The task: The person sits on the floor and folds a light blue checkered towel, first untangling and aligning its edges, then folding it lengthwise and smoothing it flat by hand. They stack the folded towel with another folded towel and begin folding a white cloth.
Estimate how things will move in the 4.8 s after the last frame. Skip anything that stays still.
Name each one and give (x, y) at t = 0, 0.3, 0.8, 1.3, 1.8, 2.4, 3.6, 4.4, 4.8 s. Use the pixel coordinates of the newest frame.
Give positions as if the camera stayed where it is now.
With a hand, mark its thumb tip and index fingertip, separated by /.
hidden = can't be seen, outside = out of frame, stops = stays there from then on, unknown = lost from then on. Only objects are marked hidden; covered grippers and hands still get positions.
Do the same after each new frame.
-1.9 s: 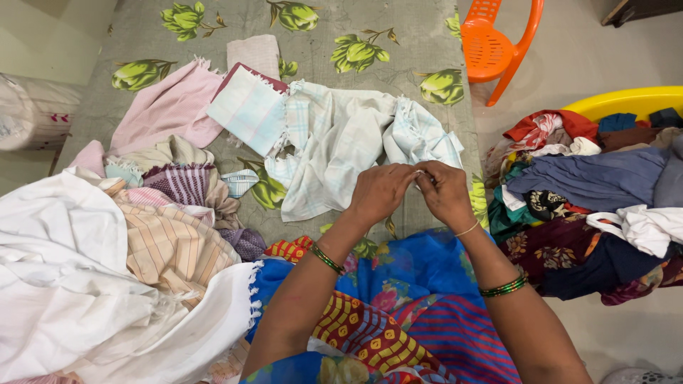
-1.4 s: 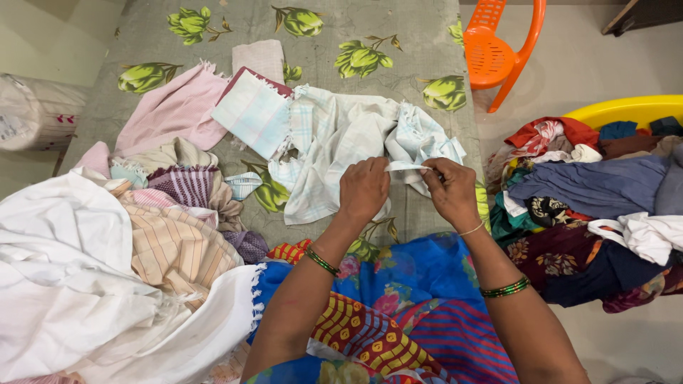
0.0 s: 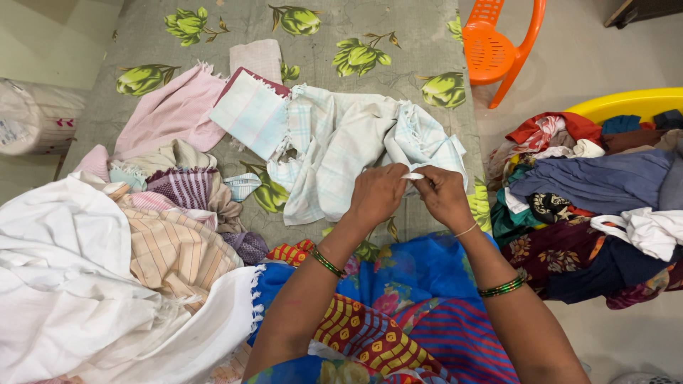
left hand: (406, 177)/(405, 174) (388, 174)/(386, 171) (384, 160)/(381, 163) (407, 177)/(411, 177) (379, 174)/(380, 167) (397, 172)/(400, 166) (388, 177)/(389, 174) (405, 179)/(405, 179) (390, 178)/(389, 175)
right hand: (416, 179)/(412, 175) (418, 174)/(415, 170) (421, 172)/(435, 147) (409, 180)/(409, 164) (419, 171)/(420, 170) (410, 180)/(424, 149) (429, 164)/(427, 171) (410, 186)/(403, 164) (405, 180)/(408, 181)

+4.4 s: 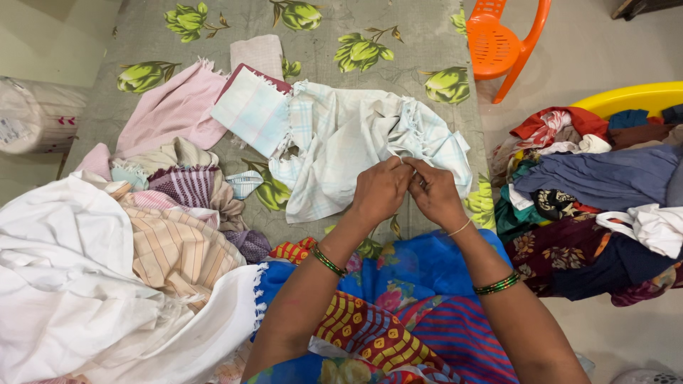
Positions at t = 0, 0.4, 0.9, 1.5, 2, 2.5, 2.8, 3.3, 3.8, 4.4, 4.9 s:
left hand: (408, 174)/(408, 175) (393, 174)/(392, 170) (364, 165)/(364, 160) (393, 168)/(392, 166) (405, 178)/(399, 178) (380, 171)/(378, 168) (369, 168)/(372, 171) (383, 166)/(386, 161) (401, 180)/(405, 175) (370, 179)/(371, 173) (392, 173)/(390, 171)
right hand: (413, 181)/(406, 159) (408, 176)/(411, 177) (420, 168)/(420, 170) (404, 186)/(405, 152) (405, 185)/(402, 174) (409, 174)/(408, 173) (414, 171)/(412, 169) (413, 168)/(426, 148) (404, 184)/(401, 167) (413, 174)/(412, 171) (412, 174)/(428, 146)

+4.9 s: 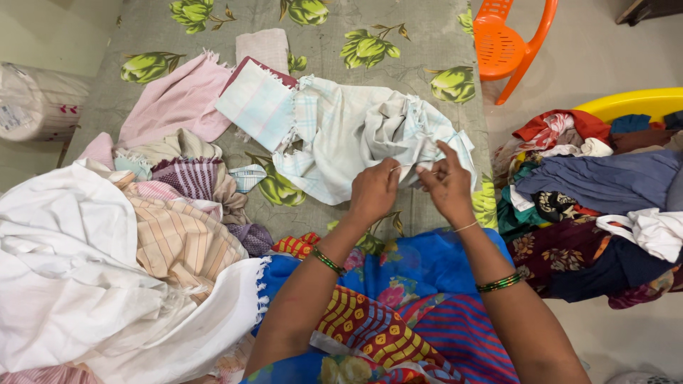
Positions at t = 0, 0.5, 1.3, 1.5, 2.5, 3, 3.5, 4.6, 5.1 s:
left hand: (398, 169)/(396, 167) (408, 179)/(410, 178) (370, 170)/(374, 164) (380, 173)/(383, 168) (402, 184)/(404, 179) (371, 168)/(373, 160) (381, 166)/(385, 160) (383, 179)/(380, 174) (395, 180)/(392, 174)
right hand: (418, 170)/(435, 143) (414, 177)/(412, 170) (432, 167)/(430, 166) (438, 163)/(436, 152) (411, 179)/(408, 173) (413, 172)/(413, 169) (413, 169)/(430, 140) (391, 191)/(396, 163) (399, 181)/(404, 183)

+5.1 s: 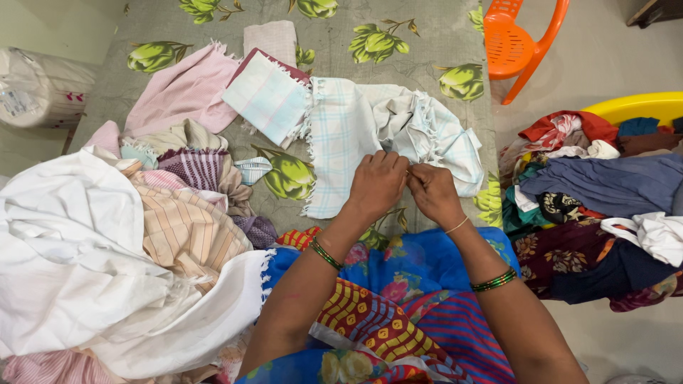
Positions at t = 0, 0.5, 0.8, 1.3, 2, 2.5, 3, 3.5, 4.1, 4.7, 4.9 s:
light blue checkered towel: (382, 130) (389, 130) (390, 130) (392, 130) stops
left hand: (404, 176)/(402, 170) (373, 157)/(374, 154) (378, 165)/(383, 160) (402, 173)/(406, 169) (390, 171)/(389, 166) (374, 170)/(371, 167) (379, 175)/(381, 173) (405, 175)/(411, 170) (405, 182)/(406, 176) (362, 170)/(363, 170) (354, 171)/(355, 171)
right hand: (408, 177)/(413, 180) (420, 167)/(418, 167) (433, 159)/(429, 155) (408, 180)/(410, 155) (405, 175)/(409, 177) (416, 172)/(418, 174) (437, 162)/(435, 166) (412, 185)/(409, 153) (410, 180)/(413, 185) (414, 175)/(415, 181) (416, 172)/(418, 178)

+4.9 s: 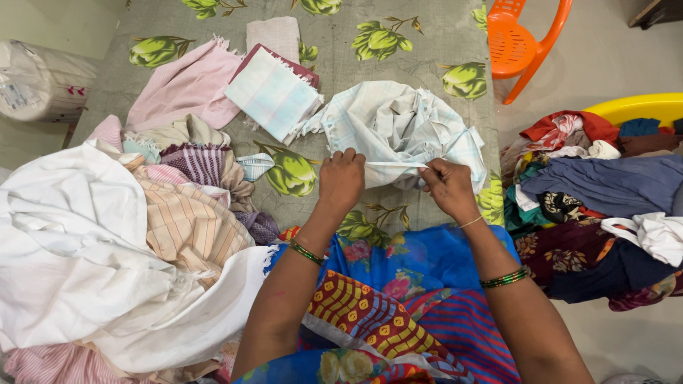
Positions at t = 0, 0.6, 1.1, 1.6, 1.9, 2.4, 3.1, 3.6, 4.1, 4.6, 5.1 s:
light blue checkered towel: (399, 130) (403, 131) (410, 132) (410, 131) (408, 131) (410, 126) (425, 131) (404, 127) stops
left hand: (358, 167)/(358, 167) (369, 164)/(369, 163) (373, 158)/(377, 155) (385, 157)/(388, 160) (398, 159)/(401, 163) (406, 156)/(408, 160) (408, 135)/(407, 139) (424, 148)/(424, 158) (417, 148)/(421, 153) (415, 154)/(421, 158) (422, 148)/(427, 159)
right hand: (421, 169)/(422, 175) (441, 162)/(439, 169) (458, 159)/(454, 168) (452, 167)/(449, 174) (461, 159)/(458, 167) (457, 159)/(458, 162) (482, 116)/(487, 102) (455, 147)/(453, 142) (437, 157)/(430, 146) (435, 160)/(434, 152) (444, 168)/(447, 157)

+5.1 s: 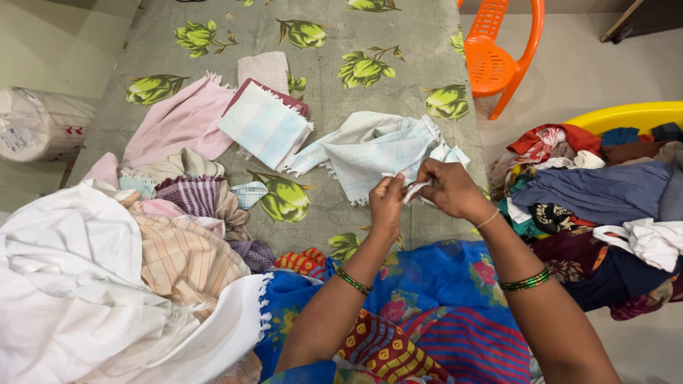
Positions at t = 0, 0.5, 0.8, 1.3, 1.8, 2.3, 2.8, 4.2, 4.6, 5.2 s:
light blue checkered towel: (382, 150) (385, 150) (385, 151) (385, 150) (382, 151) (386, 149) (390, 149) (354, 167) (352, 110) (371, 141)
left hand: (401, 174)/(407, 184) (400, 176)/(407, 186) (400, 177)/(406, 184) (387, 173)/(394, 177) (400, 184)/(409, 182) (412, 187)/(415, 181) (359, 160)/(361, 166) (267, 163)/(272, 165) (236, 156)/(241, 156) (294, 172)/(298, 167)
right hand: (422, 192)/(424, 181) (428, 190)/(429, 184) (421, 192)/(418, 184) (410, 207)/(404, 203) (413, 182)/(410, 176) (415, 180)/(414, 179) (417, 182)/(416, 168) (351, 211)/(373, 181) (386, 102)/(381, 94) (429, 183)/(427, 168)

